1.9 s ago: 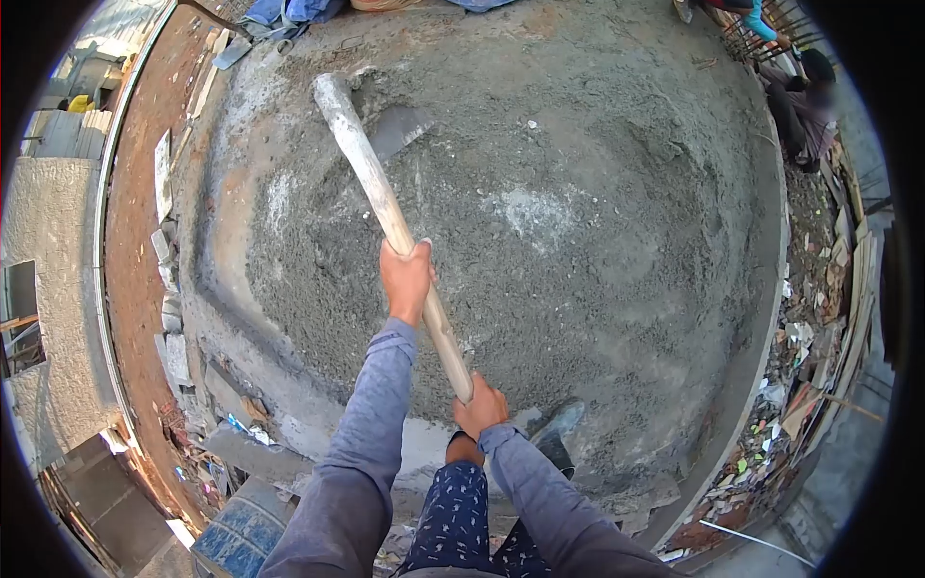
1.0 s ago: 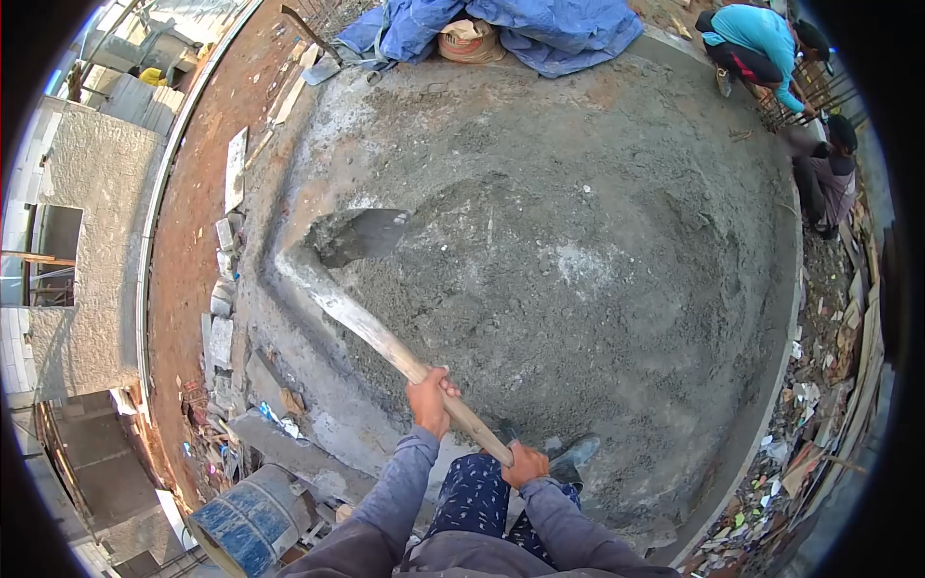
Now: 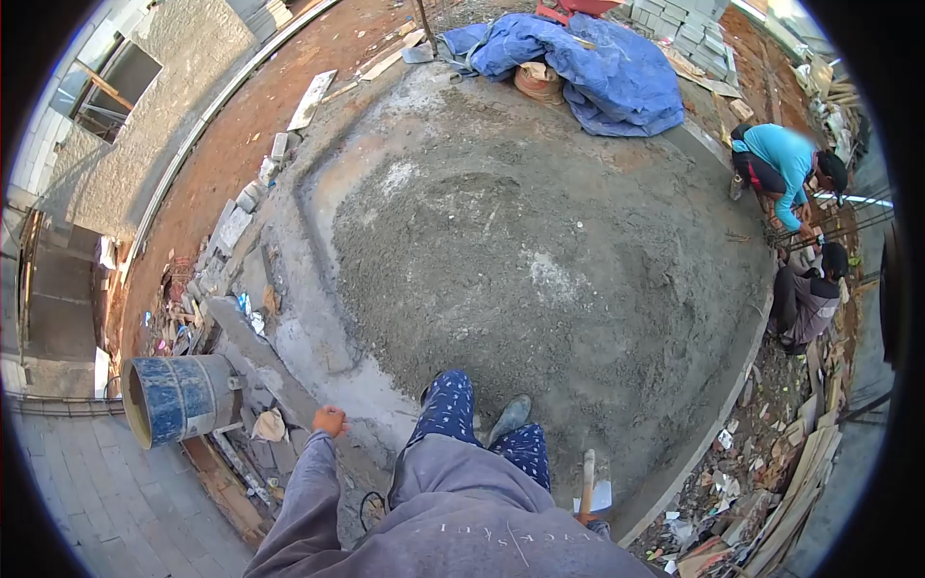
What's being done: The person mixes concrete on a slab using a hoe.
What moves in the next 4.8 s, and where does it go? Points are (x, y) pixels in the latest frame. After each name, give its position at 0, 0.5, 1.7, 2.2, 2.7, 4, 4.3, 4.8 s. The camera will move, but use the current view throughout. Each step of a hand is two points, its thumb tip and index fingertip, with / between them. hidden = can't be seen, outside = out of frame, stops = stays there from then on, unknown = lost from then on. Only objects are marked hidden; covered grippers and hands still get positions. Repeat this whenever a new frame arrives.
wooden-handled hoe: (588, 484) (601, 475) (338, 276) (265, 241) (253, 186) (347, 98) (413, 53) (397, 179)
left hand: (341, 413)/(342, 411) (414, 414)/(413, 414) (197, 357)/(199, 357) (175, 259)/(178, 259) (180, 212)/(182, 214) (307, 108)/(308, 104) (361, 59)/(372, 58) (370, 177)/(376, 175)
right hand: (566, 513)/(566, 516) (580, 469)/(580, 473) (337, 312)/(339, 313) (257, 268)/(257, 271) (239, 206)/(240, 210) (263, 150)/(266, 154) (343, 105)/(345, 112) (345, 155)/(345, 164)

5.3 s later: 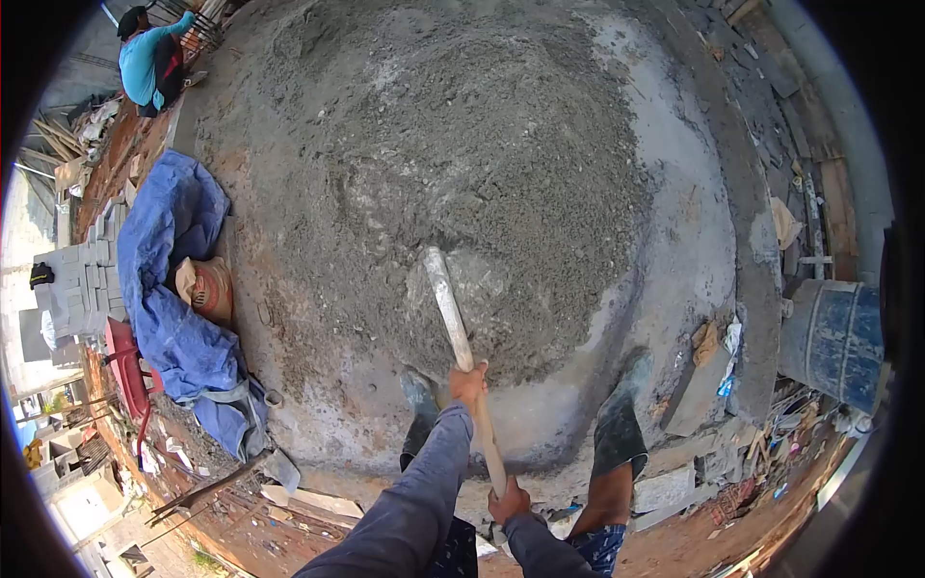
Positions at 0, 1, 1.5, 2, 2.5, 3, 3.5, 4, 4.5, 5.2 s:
wooden-handled hoe: (458, 340) (517, 295) (452, 138) (502, 260) (390, 191) (461, 253) (467, 346) (351, 108) (414, 281) (366, 165)
left hand: (486, 363)/(480, 369) (535, 331)/(527, 327) (511, 190)/(493, 183) (521, 300)/(507, 296) (454, 279)/(432, 264) (483, 304)/(454, 292) (499, 395)/(490, 401) (373, 196)/(355, 188) (449, 323)/(438, 322) (407, 231)/(396, 229)
right hand: (492, 492)/(504, 484) (534, 452)/(549, 440) (502, 350)/(515, 332) (524, 412)/(539, 399) (457, 410)/(470, 396) (469, 394)/(480, 382) (473, 537)/(490, 523) (350, 271)/(364, 257) (416, 431)/(426, 428) (405, 393)/(420, 373)

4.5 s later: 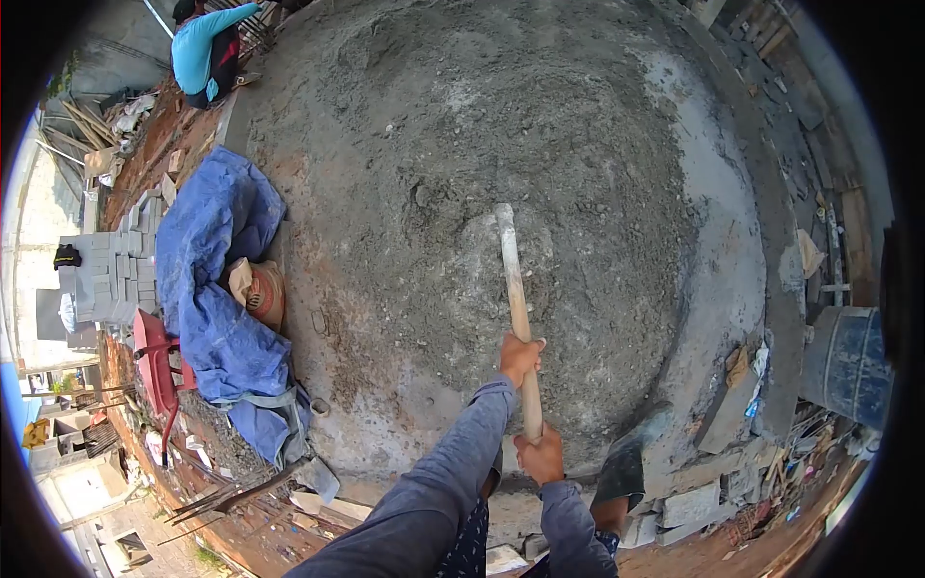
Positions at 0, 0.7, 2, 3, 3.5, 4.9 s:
wooden-handled hoe: (516, 301) (496, 190) (660, 335) (723, 353) (747, 357) (593, 318)
left hand: (543, 340)/(529, 339) (540, 257)/(527, 253) (701, 370)/(688, 370) (713, 408)/(709, 409) (735, 399)/(729, 394) (596, 384)/(575, 367)
right hand: (516, 439)/(523, 436) (508, 404)/(520, 385) (669, 486)/(676, 477) (660, 472)/(661, 473) (684, 448)/(687, 450) (579, 437)/(593, 427)

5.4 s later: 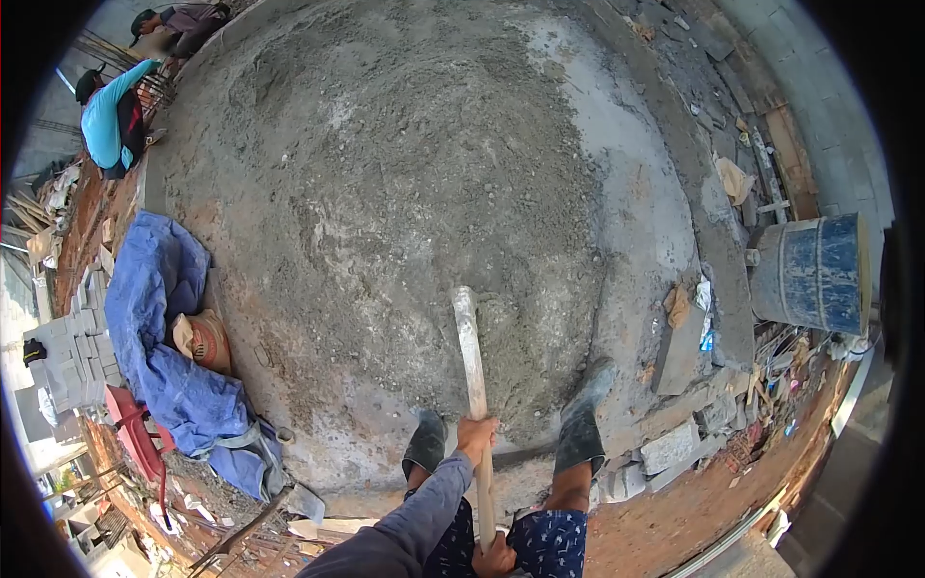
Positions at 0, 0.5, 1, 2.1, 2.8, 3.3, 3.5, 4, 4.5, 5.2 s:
wooden-handled hoe: (476, 387) (275, 100) (399, 276) (370, 244) (509, 398) (518, 453) (477, 403) (301, 135) (420, 224) (419, 343)
left hand: (497, 414)/(492, 416) (319, 142)/(303, 141) (412, 343)/(399, 333) (417, 288)/(407, 288) (503, 401)/(499, 405) (541, 458)/(536, 464) (509, 409)/(502, 417) (356, 164)/(339, 164) (436, 279)/(414, 262) (448, 380)/(441, 387)
right hand: (476, 544)/(493, 532) (377, 309)/(389, 285) (388, 377)/(403, 370) (440, 418)/(450, 403) (512, 516)/(523, 505) (574, 552)/(580, 542) (547, 514)/(555, 503) (398, 320)/(405, 300) (422, 334)/(432, 321) (446, 501)/(457, 492)

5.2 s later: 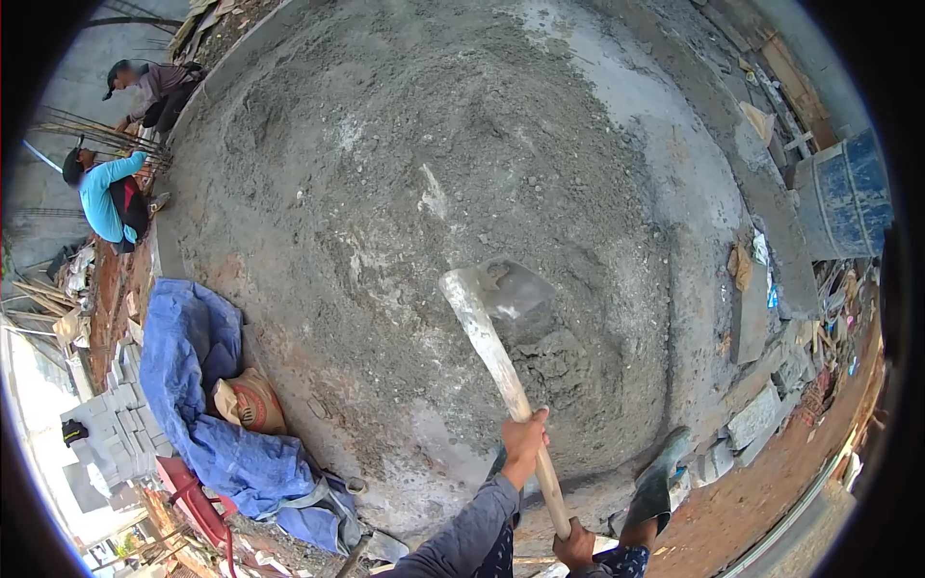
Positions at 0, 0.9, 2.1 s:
wooden-handled hoe: (500, 368) (482, 324) (591, 351)
left hand: (545, 405)/(538, 415) (505, 341)/(499, 348) (587, 366)/(583, 371)
right hand: (554, 533)/(565, 521) (513, 466)/(522, 453) (614, 464)/(616, 449)

